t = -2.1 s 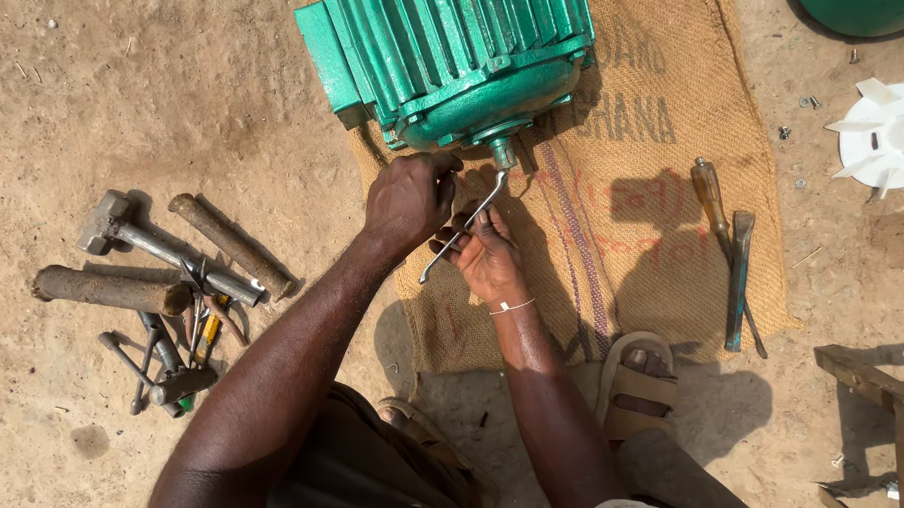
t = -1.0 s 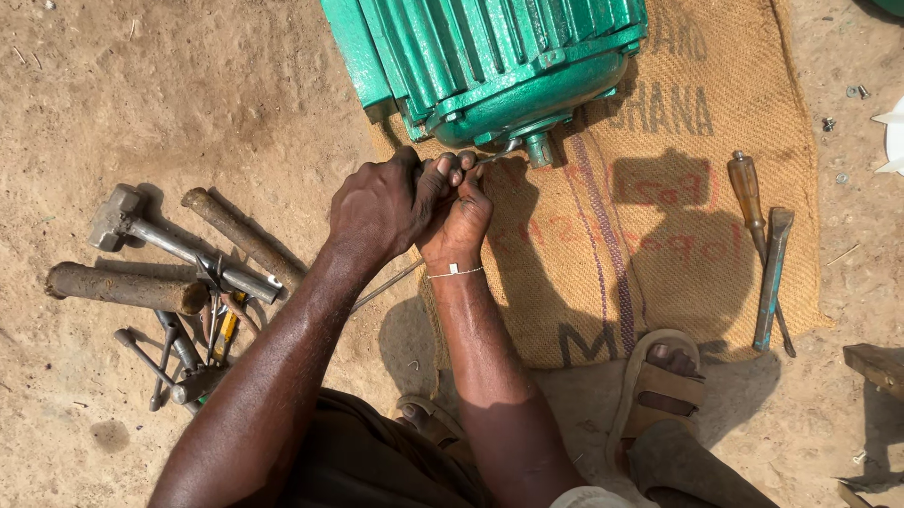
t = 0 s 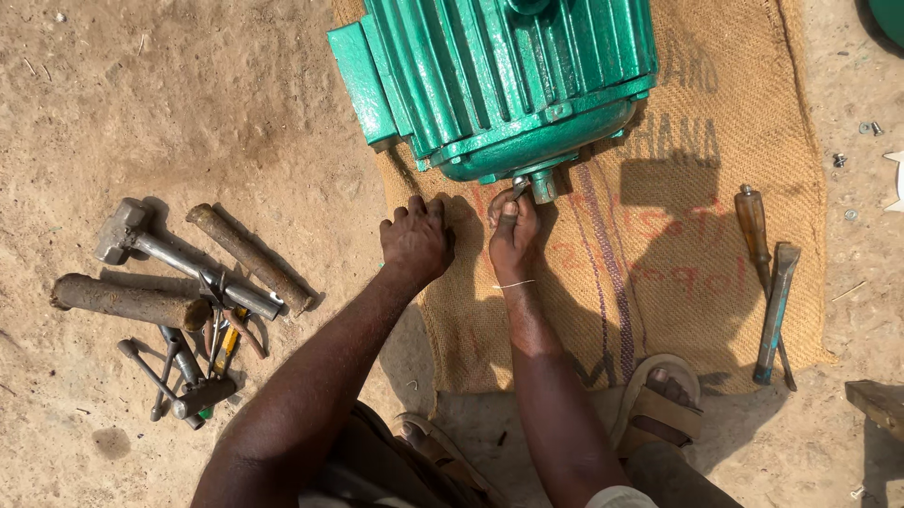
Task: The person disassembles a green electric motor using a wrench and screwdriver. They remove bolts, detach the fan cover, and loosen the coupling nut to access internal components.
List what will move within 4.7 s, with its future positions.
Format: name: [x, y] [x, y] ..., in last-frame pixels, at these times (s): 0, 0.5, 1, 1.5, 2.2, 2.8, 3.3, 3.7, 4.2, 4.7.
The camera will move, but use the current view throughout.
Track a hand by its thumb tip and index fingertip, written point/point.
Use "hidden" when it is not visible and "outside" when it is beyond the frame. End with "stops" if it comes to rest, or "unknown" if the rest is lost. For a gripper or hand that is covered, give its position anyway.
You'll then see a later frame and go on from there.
silver offset ring wrench: [492, 202] [470, 244] [456, 210] [459, 207] [478, 197] [470, 222] [459, 198] [457, 196] [449, 211] [465, 205]
left hand: [460, 222]/[439, 201] [468, 205]/[458, 214] [421, 232]/[408, 225] [412, 228]/[393, 229] [435, 253]/[434, 212] [432, 246]/[422, 241] [434, 227]/[422, 219] [440, 223]/[432, 198] [403, 245]/[392, 245] [438, 227]/[417, 223]
right hand: [513, 192]/[503, 192] [488, 235]/[480, 226] [478, 212]/[473, 202] [474, 209]/[467, 206] [505, 192]/[490, 192] [505, 216]/[497, 200] [514, 187]/[495, 177] [510, 184]/[496, 173] [511, 187]/[492, 185] [500, 184]/[483, 187]

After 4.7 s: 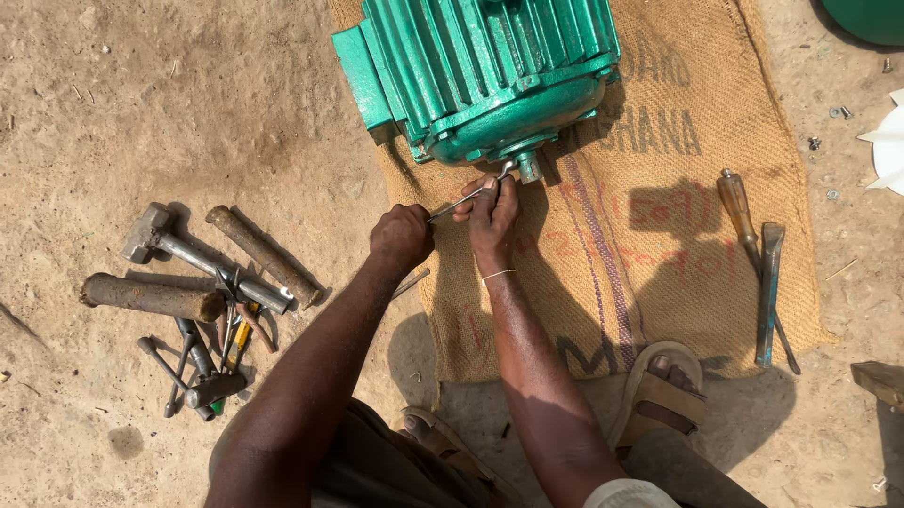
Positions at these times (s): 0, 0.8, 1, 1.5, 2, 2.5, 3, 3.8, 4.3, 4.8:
silver offset ring wrench: [462, 200] [450, 181] [434, 195] [451, 194] [449, 190] [450, 187] [435, 188] [450, 205] [446, 185] [433, 191]
left hand: [437, 223]/[418, 221] [445, 203]/[428, 194] [402, 223]/[386, 224] [412, 225]/[400, 226] [420, 213]/[419, 196] [439, 201]/[434, 187] [399, 225]/[393, 213] [420, 231]/[411, 206] [436, 206]/[432, 178] [396, 222]/[377, 225]
right hand: [492, 177]/[478, 182] [509, 163]/[493, 161] [490, 171]/[474, 174] [480, 165]/[466, 171] [498, 170]/[484, 174] [503, 168]/[488, 170] [495, 168]/[475, 173] [481, 180]/[466, 185] [502, 167]/[486, 168] [494, 171]/[475, 176]

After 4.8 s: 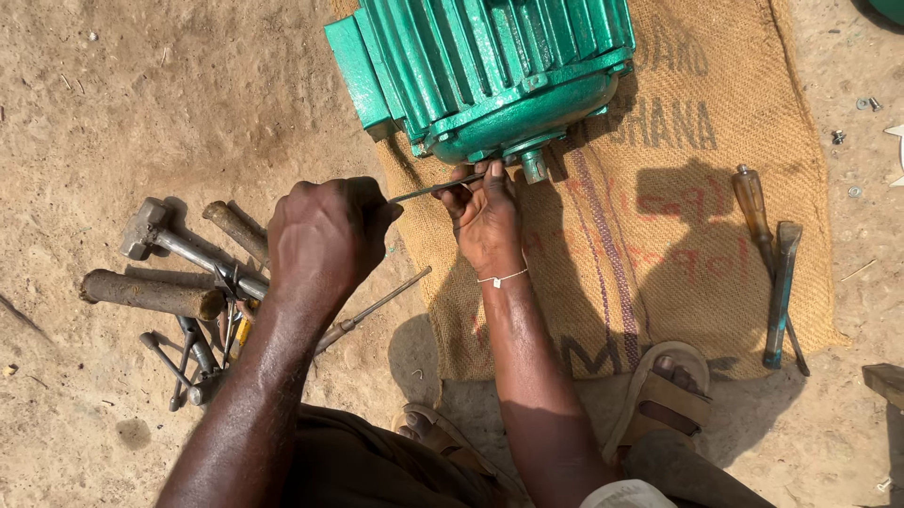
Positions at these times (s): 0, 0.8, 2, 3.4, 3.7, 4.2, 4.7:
silver offset ring wrench: [434, 189] [457, 193] [442, 193] [474, 189] [468, 171] [498, 182] [480, 207]
left hand: [395, 222]/[376, 225] [417, 238]/[416, 184] [403, 220]/[406, 220] [459, 231]/[468, 189] [465, 200]/[469, 158] [499, 229]/[527, 183] [462, 263]/[453, 252]
right hand: [497, 166]/[478, 172] [489, 170]/[474, 175] [473, 170]/[460, 174] [512, 163]/[495, 169] [512, 159]/[493, 161] [524, 162]/[507, 171] [514, 169]/[492, 183]

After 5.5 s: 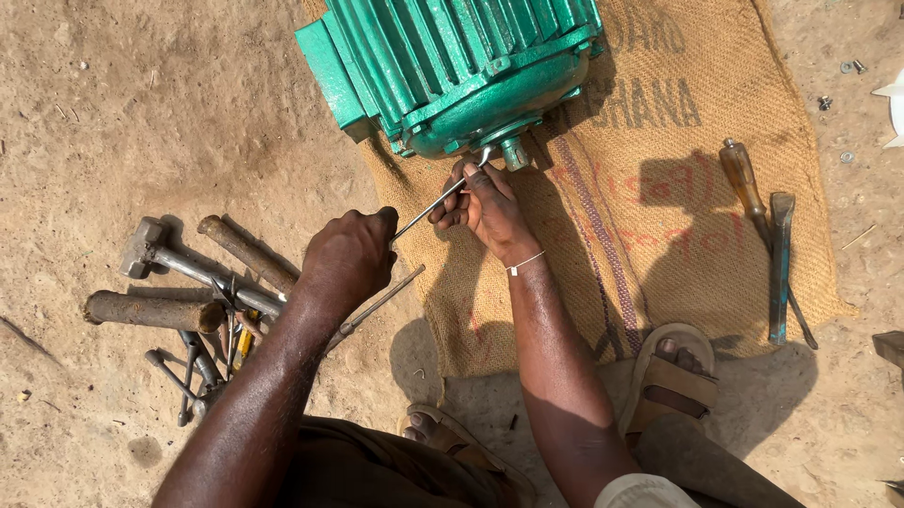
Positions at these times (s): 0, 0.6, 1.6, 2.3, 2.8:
silver offset ring wrench: [432, 206] [430, 190] [434, 187] [448, 184] [449, 193]
left hand: [394, 256]/[381, 238] [396, 239]/[378, 218] [414, 220]/[411, 181] [421, 248]/[401, 232] [412, 238]/[410, 197]
right hand: [472, 163]/[457, 182] [461, 163]/[446, 175] [482, 147]/[462, 163] [461, 153]/[452, 158] [470, 167]/[452, 175]

